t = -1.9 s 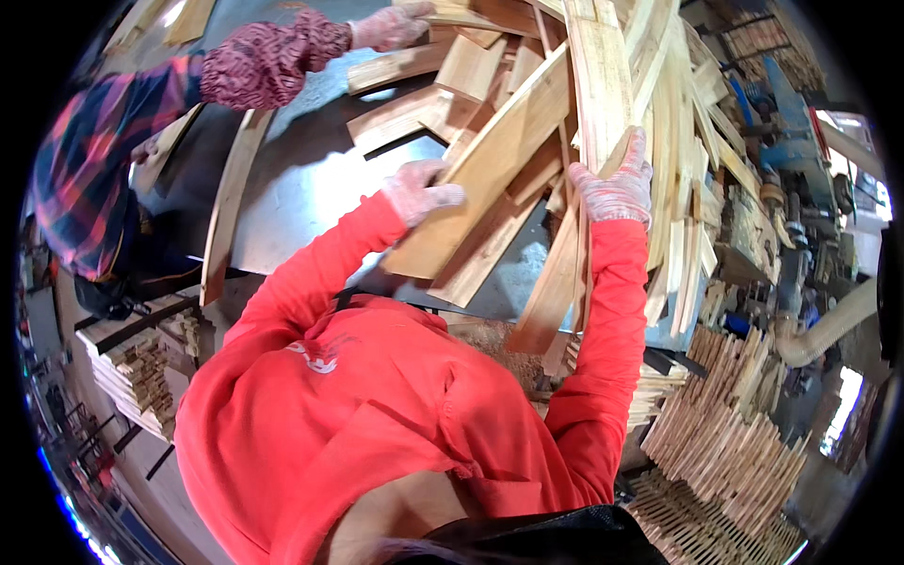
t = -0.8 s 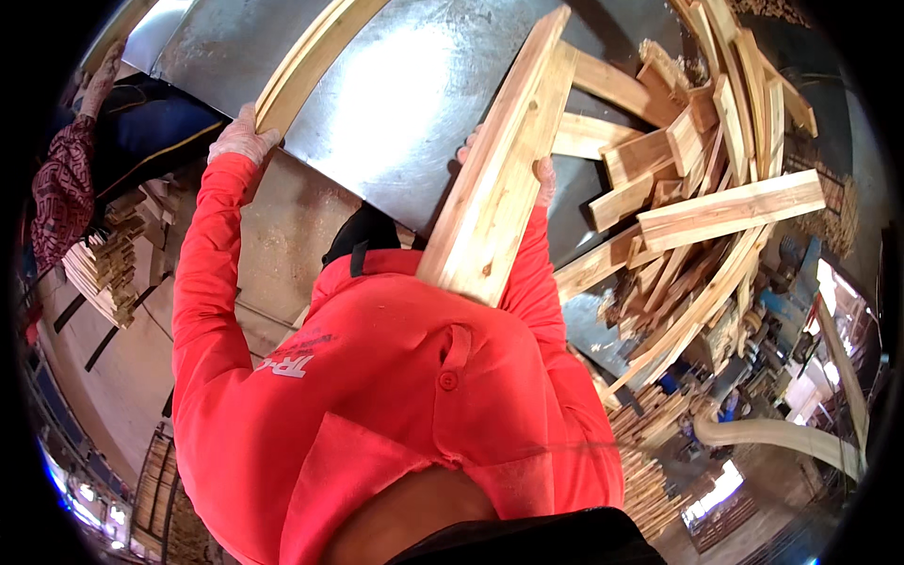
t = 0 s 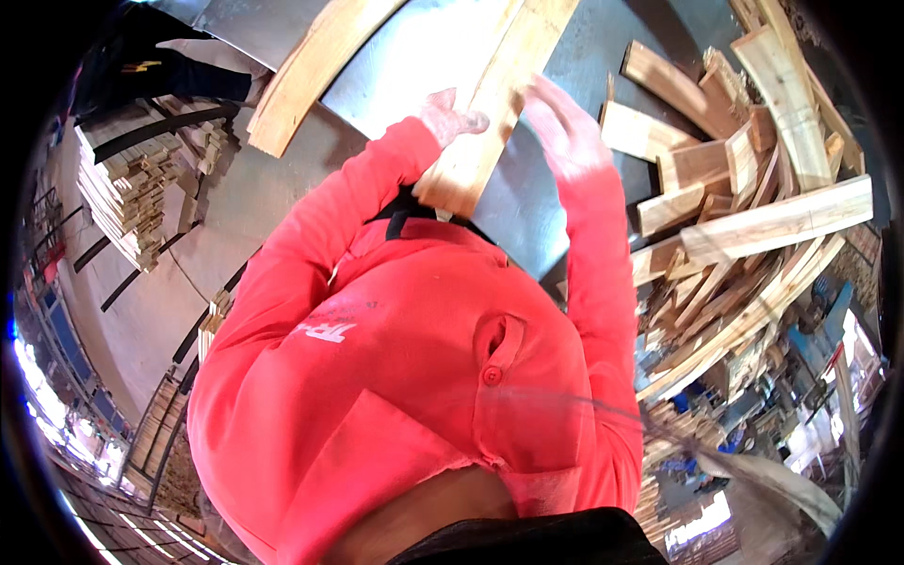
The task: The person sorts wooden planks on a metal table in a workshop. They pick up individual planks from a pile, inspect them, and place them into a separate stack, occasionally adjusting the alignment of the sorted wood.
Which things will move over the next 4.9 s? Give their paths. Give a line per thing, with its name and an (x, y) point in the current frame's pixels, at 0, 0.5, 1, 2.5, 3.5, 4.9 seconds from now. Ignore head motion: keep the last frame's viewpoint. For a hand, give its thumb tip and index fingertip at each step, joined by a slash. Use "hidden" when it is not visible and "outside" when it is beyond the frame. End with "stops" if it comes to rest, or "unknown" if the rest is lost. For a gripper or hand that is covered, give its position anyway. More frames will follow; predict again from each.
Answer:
wide tan wooden plank: (322, 66) (322, 66) (322, 66) (339, 2) (98, 192) hidden
long tan wooden plank: (294, 59) (294, 59) (294, 59) (304, 2) (90, 199) hidden
pale plank with reddish streak: (483, 92) outside (304, 3) (244, 7) outside outside
pale plank with small knots: (503, 102) outside (313, 3) (251, 6) outside outside
light wooden plank: (784, 106) (784, 106) outside outside (89, 186) hidden
left hand: (484, 120)/(476, 103) outside outside (317, 18)/(326, 13) (116, 162)/(119, 169) (408, 76)/(408, 73)
right hand: (537, 108)/(545, 84) (612, 80)/(637, 60) (377, 45)/(454, 13) (409, 62)/(434, 44) outside outside

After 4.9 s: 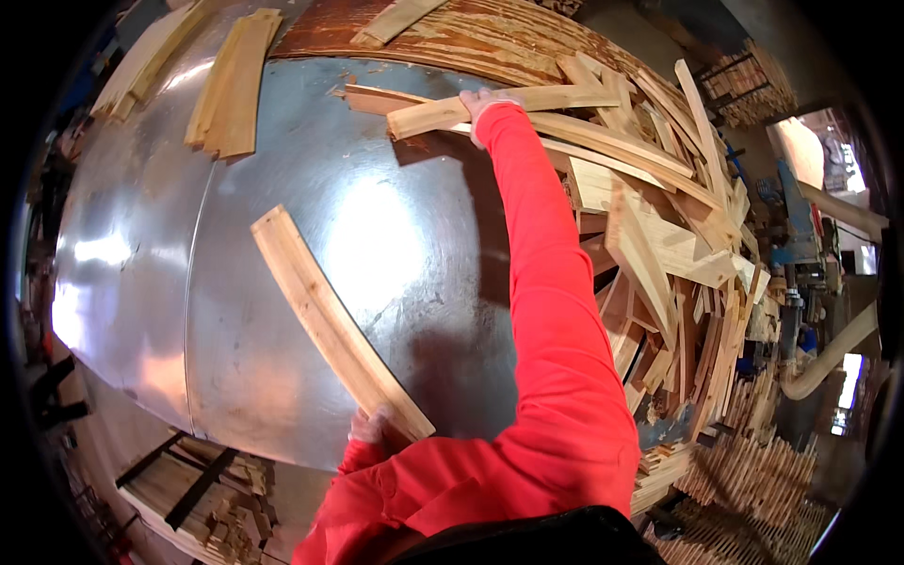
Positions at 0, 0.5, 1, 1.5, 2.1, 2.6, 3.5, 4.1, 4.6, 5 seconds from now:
pale plank with reddish streak: (336, 325) (268, 329) (256, 329) (305, 360) (234, 381) (222, 373) stops
pale plank with small knots: (343, 321) (276, 329) (266, 329) (315, 357) (241, 383) (233, 373) stops
light plank with small knots: (501, 102) (414, 323) (383, 347) (383, 347) (383, 347) (383, 347) (383, 347) (366, 324) (351, 389) (299, 410)
golden wooden plank: hidden (461, 303) (461, 303) (461, 303) (461, 303) (461, 303) (461, 303) (461, 303) (461, 303) (401, 302)
long pale wooden plank: hidden hidden (648, 259) (644, 286) (377, 351) (377, 351) (334, 319) (332, 386) (302, 394) (292, 391)
plank with large dark knot: hidden hidden hidden hidden (481, 380) (425, 361) (347, 389) (297, 387) (256, 374) hidden
left hand: (382, 407)/(377, 396) (303, 396)/(293, 391) (299, 380)/(284, 382) (341, 405)/(340, 391) (247, 406)/(228, 408) (426, 409)/(425, 387) (352, 392)/(350, 382) (329, 407)/(323, 397) (298, 399)/(265, 394) (303, 408)/(265, 387)
right hand: (476, 141)/(468, 96) (396, 348)/(373, 335) (665, 354)/(700, 326) (682, 372)/(697, 343) (466, 402)/(447, 355) (430, 296)/(417, 281) (387, 371)/(411, 324) (377, 341)/(353, 286) (316, 336)/(348, 324) (451, 307)/(429, 258)

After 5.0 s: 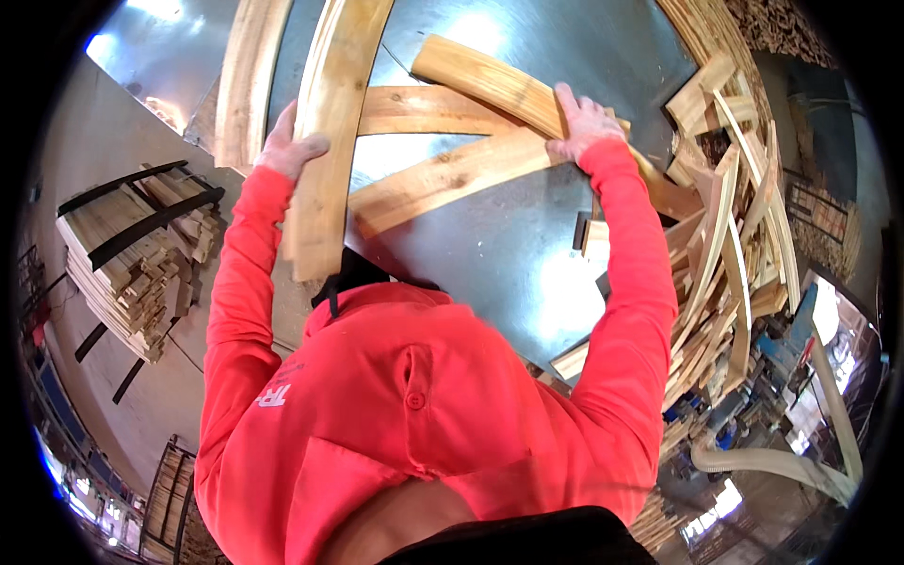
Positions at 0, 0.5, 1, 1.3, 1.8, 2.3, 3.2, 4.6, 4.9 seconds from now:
light plank with small knots: (333, 127) (321, 76) (317, 44) (293, 72) (312, 84) (302, 95) (376, 67) stops
golden wooden plank: (523, 96) (491, 101) outside hidden hidden hidden hidden hidden hidden
orange-brown wooden plank: (445, 110) (445, 110) (445, 110) (445, 110) (445, 110) (534, 95) (450, 94) (534, 120) (534, 120)
pale knotted wooden plank: (466, 172) (466, 172) (466, 172) (476, 149) (336, 91) (334, 97) (406, 74) (394, 70) (392, 66)
long pale wooden plank: (318, 124) (310, 85) (312, 63) (286, 88) (317, 85) (315, 88) (378, 56) (344, 69) (306, 71)
left hand: (323, 142)/(292, 102) (300, 174)/(265, 127) (302, 181)/(266, 133) (296, 169)/(261, 122) (344, 170)/(288, 116) (334, 187)/(289, 132) (388, 183)/(338, 115) (322, 127)/(325, 123) (283, 139)/(286, 144)
right hand: (547, 142)/(558, 90) (495, 147)/(492, 137) outside (501, 159)/(487, 117) (374, 78)/(378, 27) (505, 96)/(526, 80) (413, 150)/(422, 134) (405, 150)/(430, 120) (372, 112)/(417, 85)

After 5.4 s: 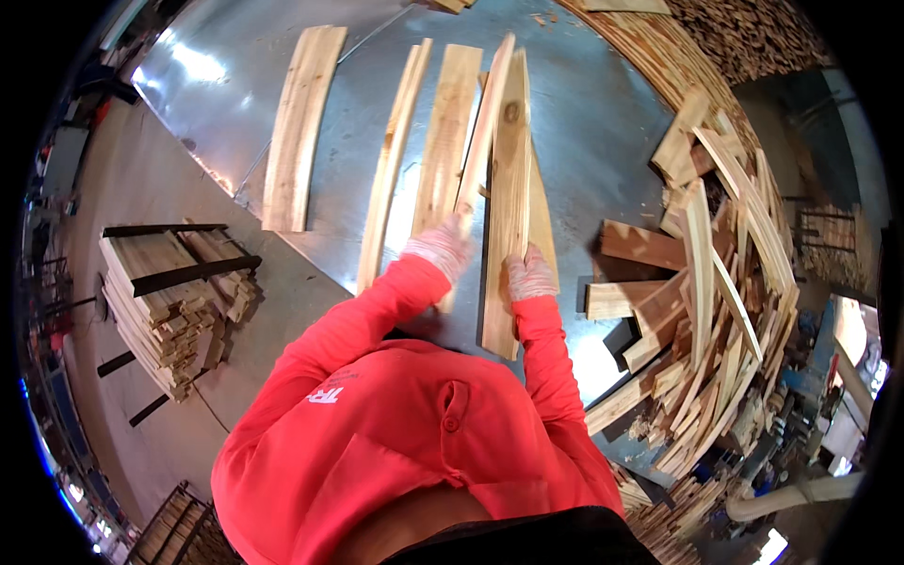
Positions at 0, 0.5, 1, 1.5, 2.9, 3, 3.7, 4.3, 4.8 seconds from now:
orange-brown wooden plank: (540, 205) (540, 205) (540, 205) (540, 205) hidden hidden hidden (523, 339) (560, 359)
pale knotted wooden plank: (477, 155) (496, 201) (543, 166) (505, 217) (487, 242) (488, 251) (500, 341) (520, 349) (552, 365)
plank with large dark knot: (506, 198) (514, 234) (561, 268) (564, 199) (595, 519) (597, 513) hidden hidden hidden
left hand: (468, 240)/(454, 217) (505, 253)/(467, 201) (551, 192)/(527, 155) (486, 174)/(495, 166) (531, 226)/(525, 187) (531, 236)/(525, 197) (510, 324)/(512, 283) (528, 324)/(533, 288) (379, 247)/(327, 233)
right hand: (509, 255)/(514, 241) (515, 290)/(522, 276) (561, 315)/(566, 305) (549, 295)/(566, 275) (579, 505)/(584, 516) (587, 502)/(589, 513) (638, 486)/(640, 482) (486, 388)/(526, 339) (556, 456)/(586, 414)

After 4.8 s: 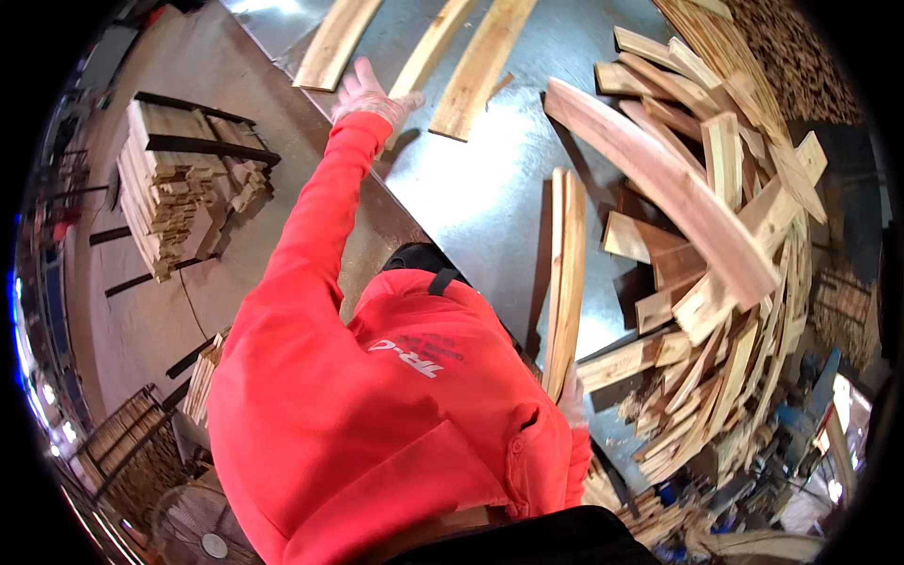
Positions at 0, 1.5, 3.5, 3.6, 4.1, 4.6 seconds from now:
pale plank with reddish streak: (336, 40) (387, 21) outside outside outside outside
pale plank with small knots: (346, 42) (407, 29) (375, 2) outside outside outside
orange-brown wooden plank: (565, 282) (526, 98) (526, 98) (526, 98) (509, 107) (446, 37)
pale knotted wooden plank: (555, 282) (498, 83) (498, 83) (498, 83) (499, 104) (414, 29)
long pale wooden plank: (428, 56) outside outside outside outside outside
left hand: (406, 92)/(359, 65) (349, 61)/(310, 43) (359, 50)/(327, 23) (335, 48)/(306, 20) (242, 31)/(236, 8) (367, 111)/(383, 67)
right hand: (532, 400)/(579, 359) (366, 107)/(431, 87) (354, 79)/(373, 67) (465, 104)/(508, 89) (467, 157)/(503, 164) (419, 71)/(426, 65)

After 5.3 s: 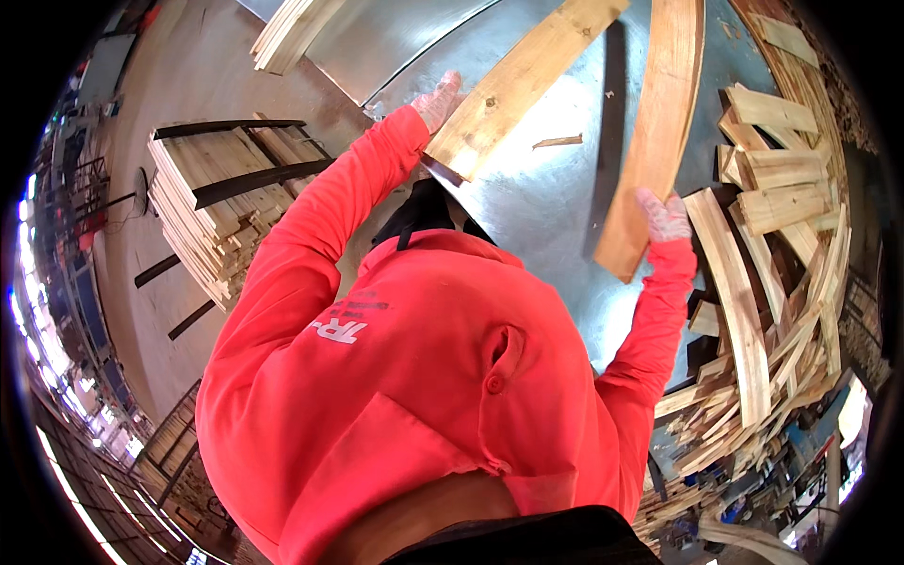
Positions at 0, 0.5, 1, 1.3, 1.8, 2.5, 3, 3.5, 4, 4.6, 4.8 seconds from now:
orange-brown wooden plank: (661, 134) (544, 91) (241, 118) (150, 253) hidden hidden hidden hidden hidden hidden hidden
pale knotted wooden plank: (523, 82) (546, 70) (222, 124) (148, 259) hidden hidden hidden hidden hidden hidden hidden
wide light wooden plank: hidden hidden hidden hidden (734, 299) (663, 220) (640, 181) stops
smooth pale wooden plank: hidden hidden hidden hidden hidden (785, 288) (744, 167) (745, 89) (759, 116) (714, 171) (700, 156)
left hand: (476, 110)/(491, 113) (457, 147)/(451, 108) (288, 224)/(275, 192) (186, 261)/(181, 270) (187, 213)/(177, 213) (639, 231)/(629, 217) (674, 199)/(664, 172) (683, 96)/(675, 94) (736, 109)/(736, 73) (636, 191)/(635, 182) (614, 179)/(611, 171)
right hand: (638, 192)/(638, 185) (581, 81)/(581, 67) (535, 121)/(551, 97) (442, 146)/(446, 121) (551, 243)/(568, 219) (715, 218)/(712, 210) (660, 222)/(696, 213) (737, 126)/(726, 121) (727, 156)/(763, 166) (769, 184)/(772, 227) (762, 197)/(759, 209)

